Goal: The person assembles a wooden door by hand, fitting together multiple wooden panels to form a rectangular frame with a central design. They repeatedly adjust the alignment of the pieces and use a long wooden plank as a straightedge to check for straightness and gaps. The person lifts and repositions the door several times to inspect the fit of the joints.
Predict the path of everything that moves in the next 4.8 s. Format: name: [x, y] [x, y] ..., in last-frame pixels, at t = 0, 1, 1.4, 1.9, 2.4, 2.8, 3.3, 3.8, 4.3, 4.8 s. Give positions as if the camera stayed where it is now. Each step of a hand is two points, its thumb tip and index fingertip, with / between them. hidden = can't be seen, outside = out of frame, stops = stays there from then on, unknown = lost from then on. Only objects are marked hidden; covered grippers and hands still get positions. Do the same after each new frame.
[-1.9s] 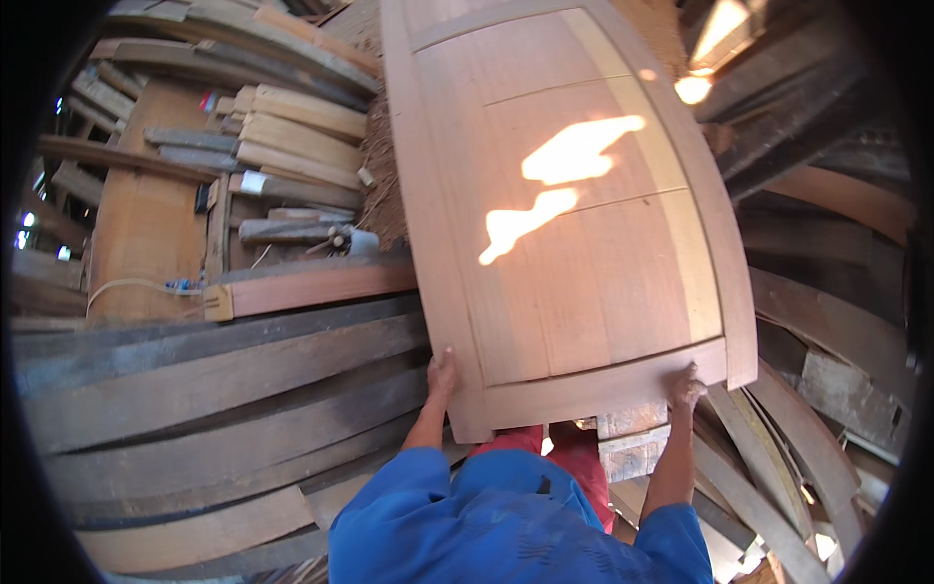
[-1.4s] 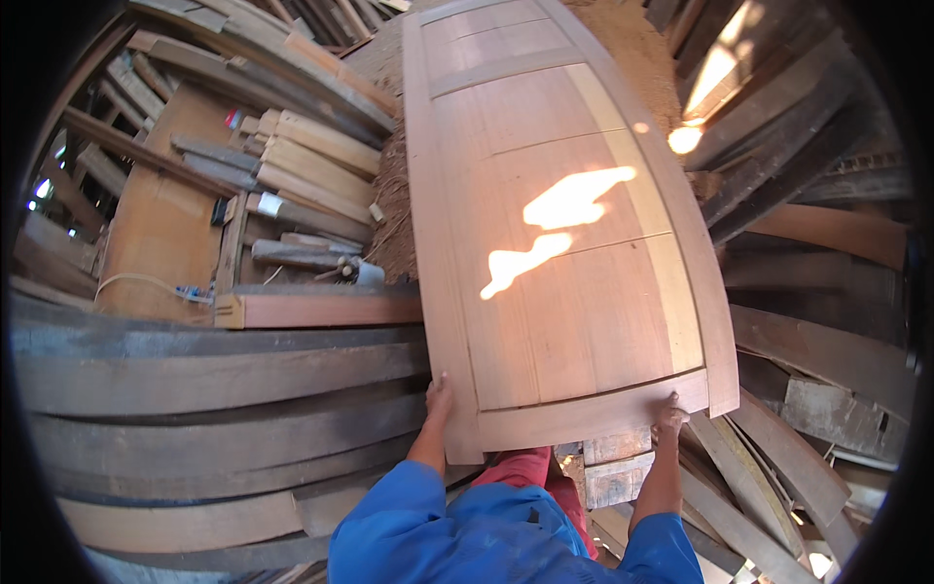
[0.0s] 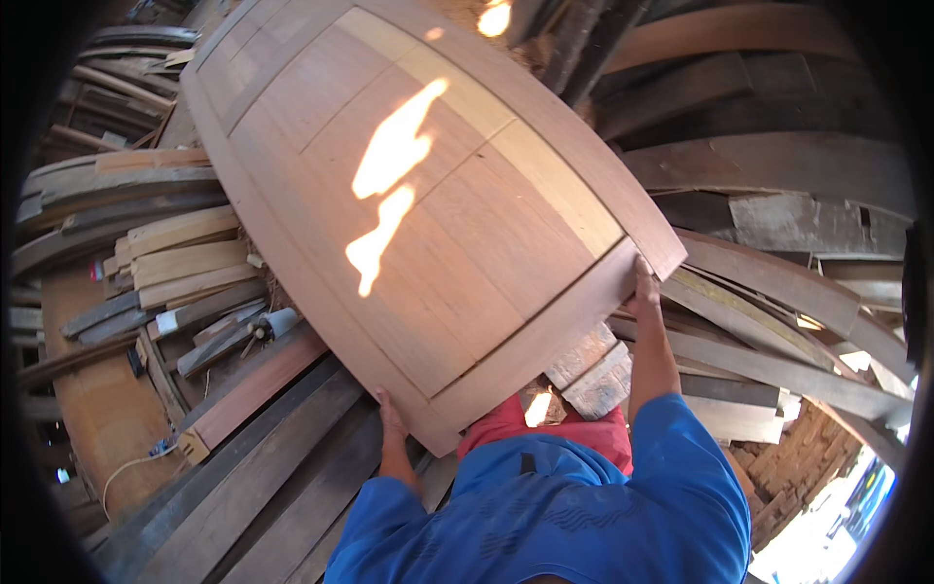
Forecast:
light wooden panel door: [391, 178] [386, 179] [403, 185] [416, 170] [416, 169] [409, 168] [417, 171] [413, 161] [410, 171] [405, 166]
left hand: [375, 394]/[393, 392] [378, 398]/[388, 401] [413, 419]/[421, 415] [446, 416]/[452, 416] [419, 405]/[423, 403] [397, 391]/[412, 380] [393, 388]/[408, 389] [389, 383]/[405, 386] [390, 390]/[406, 394] [388, 394]/[407, 397]
right hand: [631, 258]/[628, 258] [651, 257]/[644, 261] [676, 281]/[666, 285] [690, 277]/[674, 282] [682, 296]/[667, 300] [669, 304]/[655, 308] [730, 311]/[730, 314] [824, 305]/[816, 299] [726, 308]/[715, 319] [673, 301]/[663, 308]

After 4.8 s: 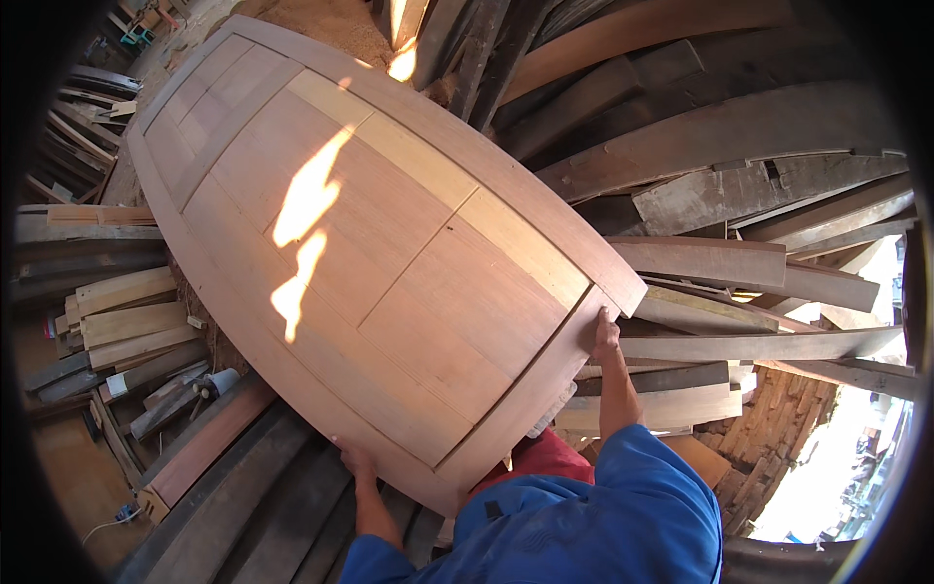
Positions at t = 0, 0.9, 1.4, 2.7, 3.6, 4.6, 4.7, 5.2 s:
smooth brown plank: [698, 260] [695, 246] [665, 153] [593, 72] stops
right hand: [602, 306]/[594, 315] [760, 262]/[756, 259] [679, 155]/[675, 151] [614, 82]/[637, 82] [588, 335]/[585, 342] [727, 226]/[724, 235] [682, 268]/[682, 277] [588, 316]/[582, 326]

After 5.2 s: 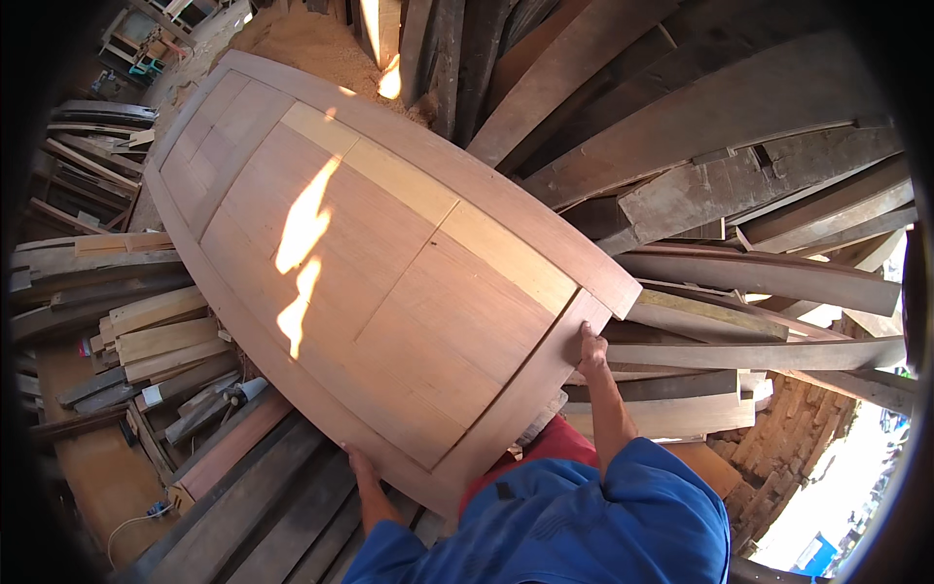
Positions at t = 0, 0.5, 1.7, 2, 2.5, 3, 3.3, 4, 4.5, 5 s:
light wooden panel door: [324, 234] [311, 239] [315, 236] [304, 239] [308, 230] [332, 228] [325, 233] [333, 225] [323, 220] [324, 223]
left hand: [342, 440]/[358, 444] [366, 435]/[378, 437] [380, 428]/[395, 435] [369, 425]/[387, 436] [365, 427]/[383, 441] [359, 430]/[377, 442] [334, 406]/[313, 409] [347, 315]/[320, 297] stops
right hand: [584, 321]/[580, 330] [609, 294]/[599, 302] [591, 317]/[600, 331] [581, 317]/[591, 329] [579, 325]/[589, 336] [578, 331]/[584, 344] [575, 331]/[582, 343] [581, 334]/[588, 347] stops

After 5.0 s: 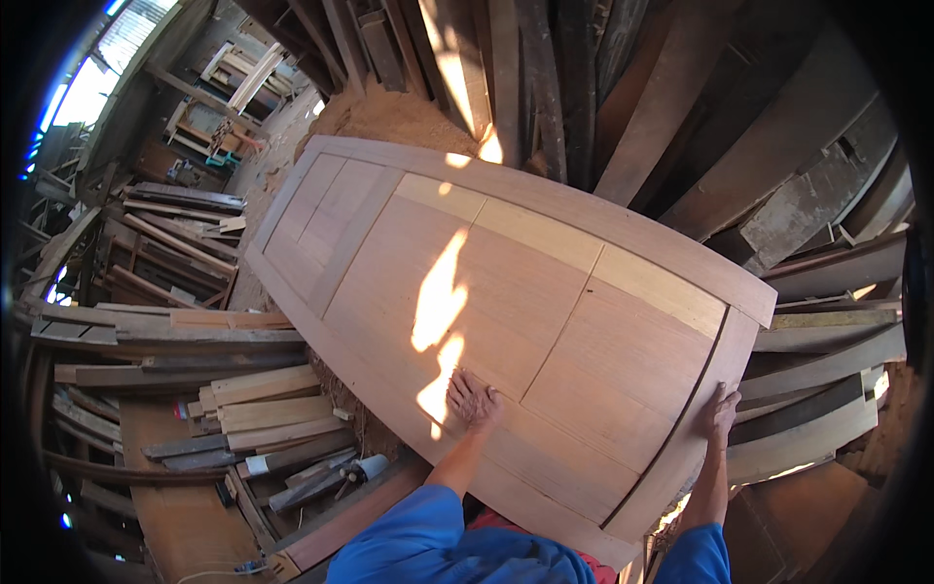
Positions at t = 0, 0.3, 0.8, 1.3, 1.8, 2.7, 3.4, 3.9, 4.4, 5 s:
light wooden panel door: [455, 299] [445, 273] stops
long weathered dark gray plank: [543, 88] [543, 88] [543, 88] [543, 88] [543, 88] [543, 88] [543, 88] [543, 88] [539, 96] [535, 105]
left hand: [491, 390]/[461, 372] [498, 392]/[466, 374] [501, 410]/[480, 379] [501, 409]/[480, 377] [500, 411]/[478, 379] [483, 387]/[474, 352] [457, 296]/[441, 273] [459, 296]/[443, 272] [450, 302]/[432, 281] [454, 296]/[438, 276]
right hand: [723, 383]/[728, 395] [691, 408]/[720, 403] [662, 407]/[689, 397] [659, 408]/[687, 396] [655, 403]/[682, 399] [562, 358]/[590, 351] [566, 353]/[594, 351] [579, 124]/[598, 112] [553, 131]/[579, 120] [550, 80]/[576, 80]

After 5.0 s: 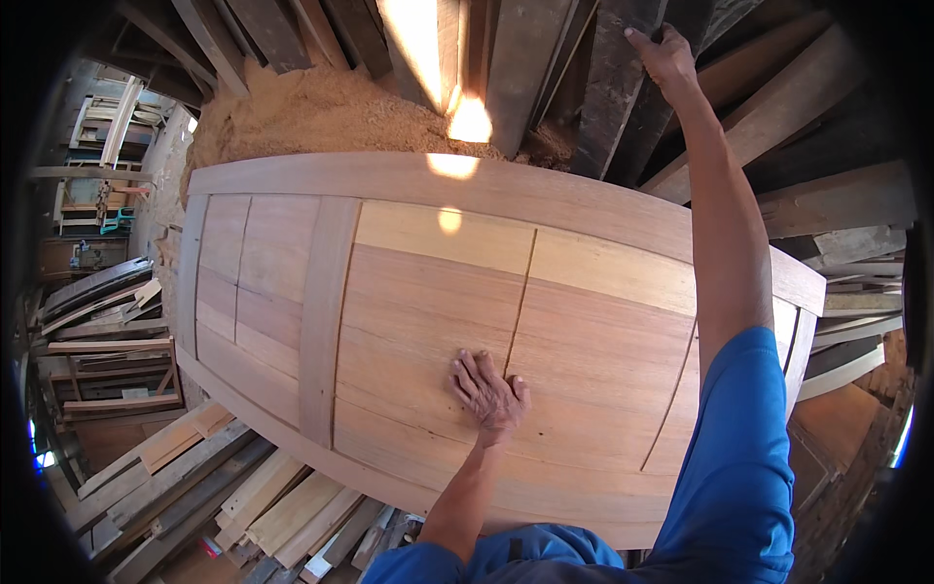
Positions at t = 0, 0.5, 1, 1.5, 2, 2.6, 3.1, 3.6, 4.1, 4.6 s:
long weathered dark gray plank: [616, 73] [589, 41] [403, 465] [320, 448] [546, 7] [623, 11] stops
blackish plank with white marks: [649, 117] [649, 117] [649, 117] [649, 117] [649, 117] [670, 37] [663, 81] [513, 90] [539, 48] [686, 43]
right hand: [623, 30]/[647, 32] [590, 82]/[614, 82] [467, 406]/[443, 386] [434, 367]/[410, 345] [569, 73]/[591, 48] [648, 48]/[691, 37] [666, 55]/[686, 52] [600, 163]/[612, 143] [599, 153]/[611, 130] [662, 73]/[683, 72]

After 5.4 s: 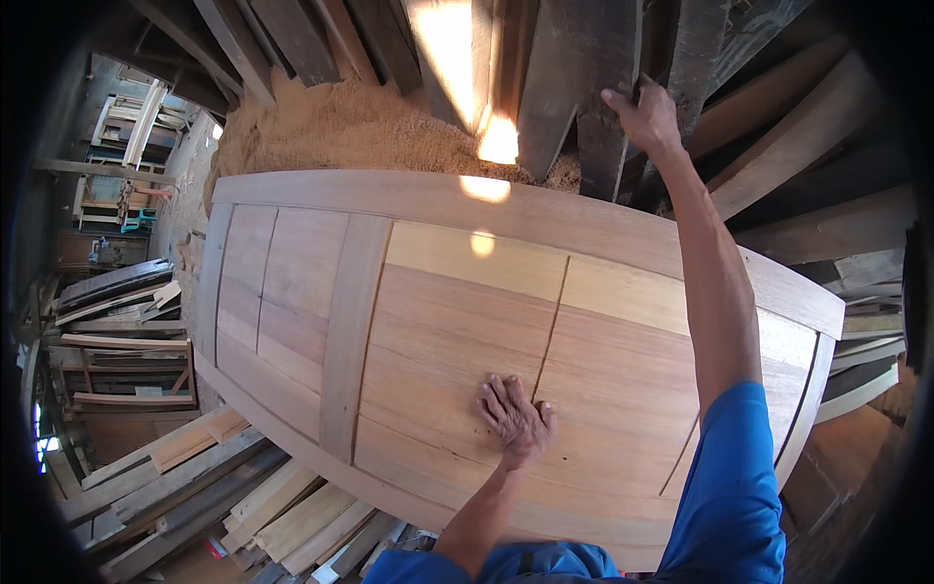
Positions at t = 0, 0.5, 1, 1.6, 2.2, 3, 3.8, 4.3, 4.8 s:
long weathered dark gray plank: [607, 80] [30, 249] [460, 464] [474, 459] [472, 452] [509, 470] [366, 475] [308, 449] [309, 461]
left hand: [546, 404]/[512, 380] [547, 395]/[514, 373] [494, 576]/[477, 559] [436, 493]/[432, 479] [448, 503]/[458, 525] [463, 510]/[480, 504] [371, 509]/[388, 505] [336, 491]/[358, 487] [337, 516]/[363, 518]
right hand: [607, 92]/[627, 81] [538, 186]/[562, 158] [455, 463]/[443, 457] [485, 455]/[481, 446] [593, 478]/[611, 440] [601, 472]/[608, 439] [559, 485]/[584, 460] [524, 481]/[563, 451] [463, 457]/[476, 431]

